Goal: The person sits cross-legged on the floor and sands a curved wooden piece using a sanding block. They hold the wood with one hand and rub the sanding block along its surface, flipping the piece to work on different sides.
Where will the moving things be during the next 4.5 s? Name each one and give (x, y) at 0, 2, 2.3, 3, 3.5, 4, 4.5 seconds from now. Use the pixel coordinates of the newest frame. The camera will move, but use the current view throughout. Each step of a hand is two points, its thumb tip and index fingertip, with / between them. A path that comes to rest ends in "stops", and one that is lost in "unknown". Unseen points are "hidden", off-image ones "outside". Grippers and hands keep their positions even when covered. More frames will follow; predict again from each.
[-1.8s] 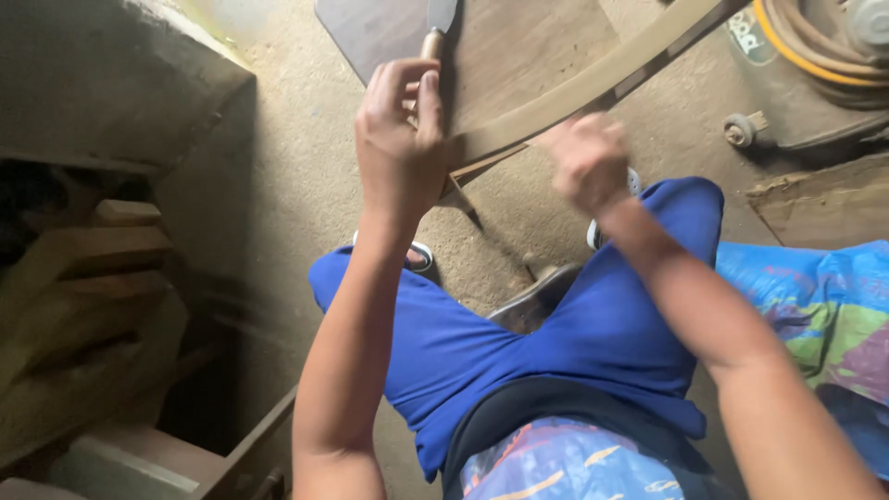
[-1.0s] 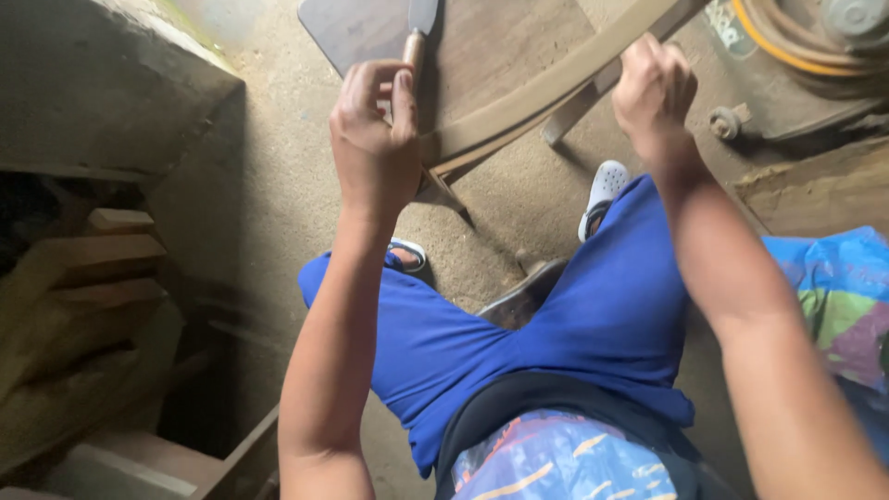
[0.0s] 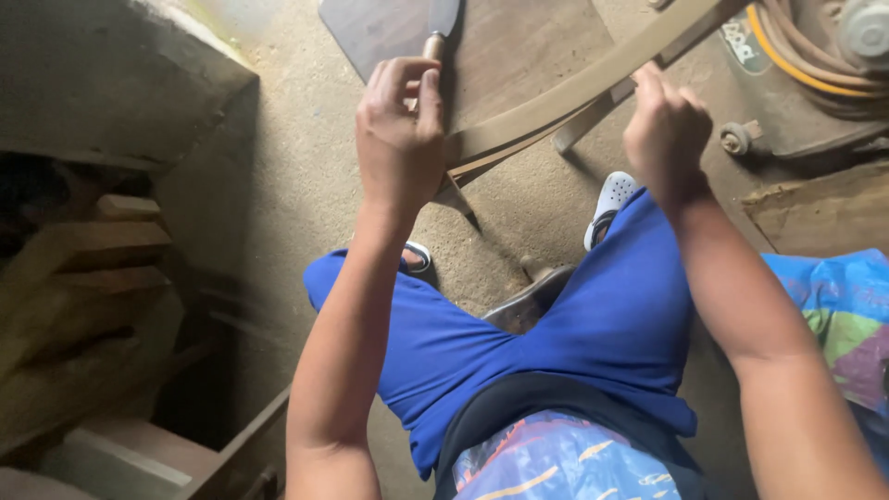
small pink sanding block: (650, 69) hidden hidden (487, 159) (568, 128) (653, 64) (572, 123)
left hand: (428, 73)/(436, 71) (373, 224)/(375, 233) (269, 303)/(269, 310) (399, 139)/(390, 159) (427, 107)/(410, 136) (432, 93)/(433, 123) (428, 82)/(437, 93)

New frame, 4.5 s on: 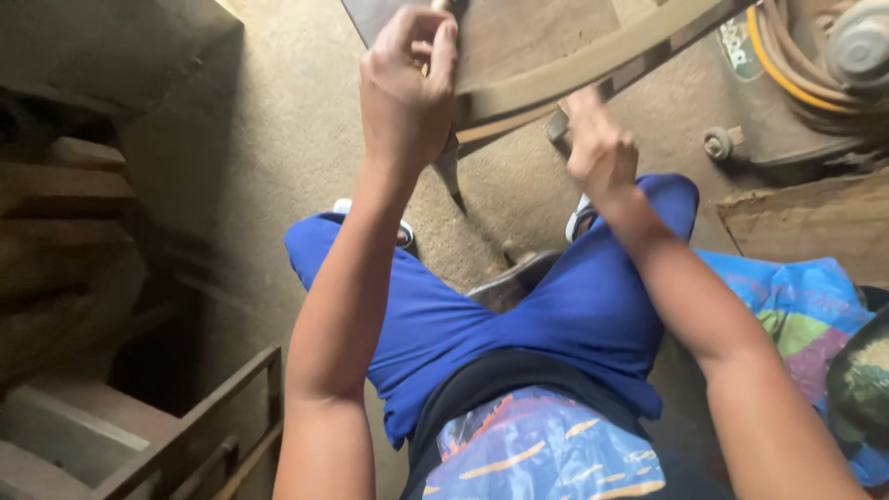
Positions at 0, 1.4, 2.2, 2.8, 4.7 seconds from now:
small pink sanding block: (572, 104) (603, 85) (675, 45) (575, 108) (641, 73)
left hand: (446, 27)/(452, 41) (622, 45)/(615, 29) (545, 40)/(515, 49) (524, 41)/(504, 45) (518, 26)/(498, 46)
right hand: (595, 123)/(584, 98) (626, 85)/(618, 76) (662, 63)/(655, 81) (570, 129)/(559, 120) (632, 77)/(626, 84)

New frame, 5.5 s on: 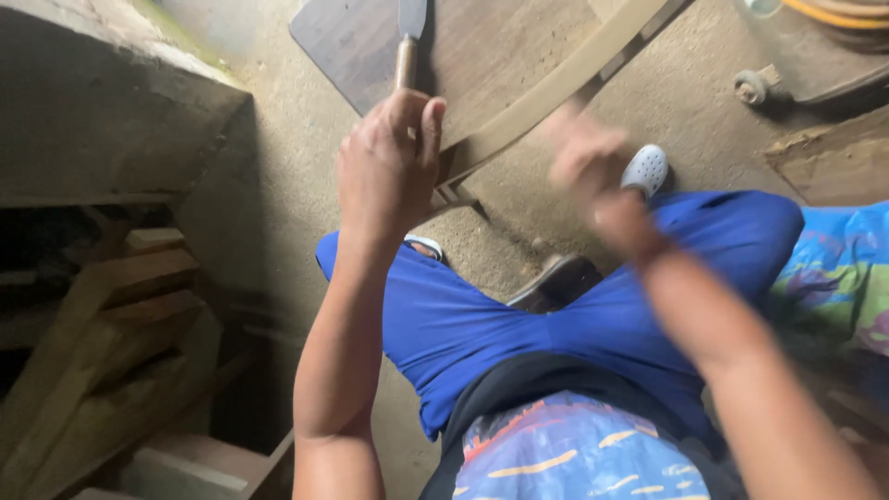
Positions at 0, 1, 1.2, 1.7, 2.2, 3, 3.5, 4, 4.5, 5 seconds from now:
small pink sanding block: (561, 119) (635, 45) (626, 95) (584, 132) (556, 146) (539, 140) (552, 135) (457, 204) (489, 180) (467, 187)
left hand: (439, 107)/(427, 124) (441, 97)/(433, 107) (443, 93)/(436, 98) (437, 99)/(427, 112) (438, 106)/(421, 128) (440, 108)/(422, 127) (439, 108)/(419, 129) (437, 106)/(417, 128) (428, 101)/(412, 129) (418, 100)/(404, 132)
right hand: (565, 140)/(562, 147) (629, 62)/(619, 57) (634, 101)/(630, 80) (600, 132)/(601, 115) (568, 161)/(572, 137) (542, 133)/(555, 116) (534, 137)/(547, 126) (467, 191)/(443, 189) (485, 175)/(468, 172) (472, 177)/(471, 182)

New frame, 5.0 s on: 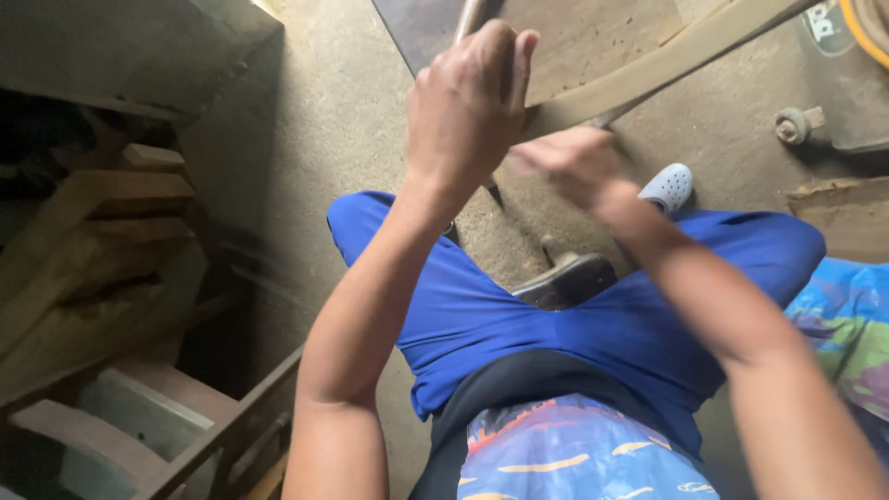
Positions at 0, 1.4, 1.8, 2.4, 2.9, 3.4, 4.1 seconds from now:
small pink sanding block: (521, 161) (547, 169) (573, 155) (529, 166) (522, 159) (535, 170) (521, 178)
right hand: (528, 152)/(526, 157) (541, 164)/(524, 156) (553, 150)/(542, 143) (527, 162)/(516, 153) (525, 157)/(507, 157) (540, 161)/(522, 154) (520, 164)/(510, 159)

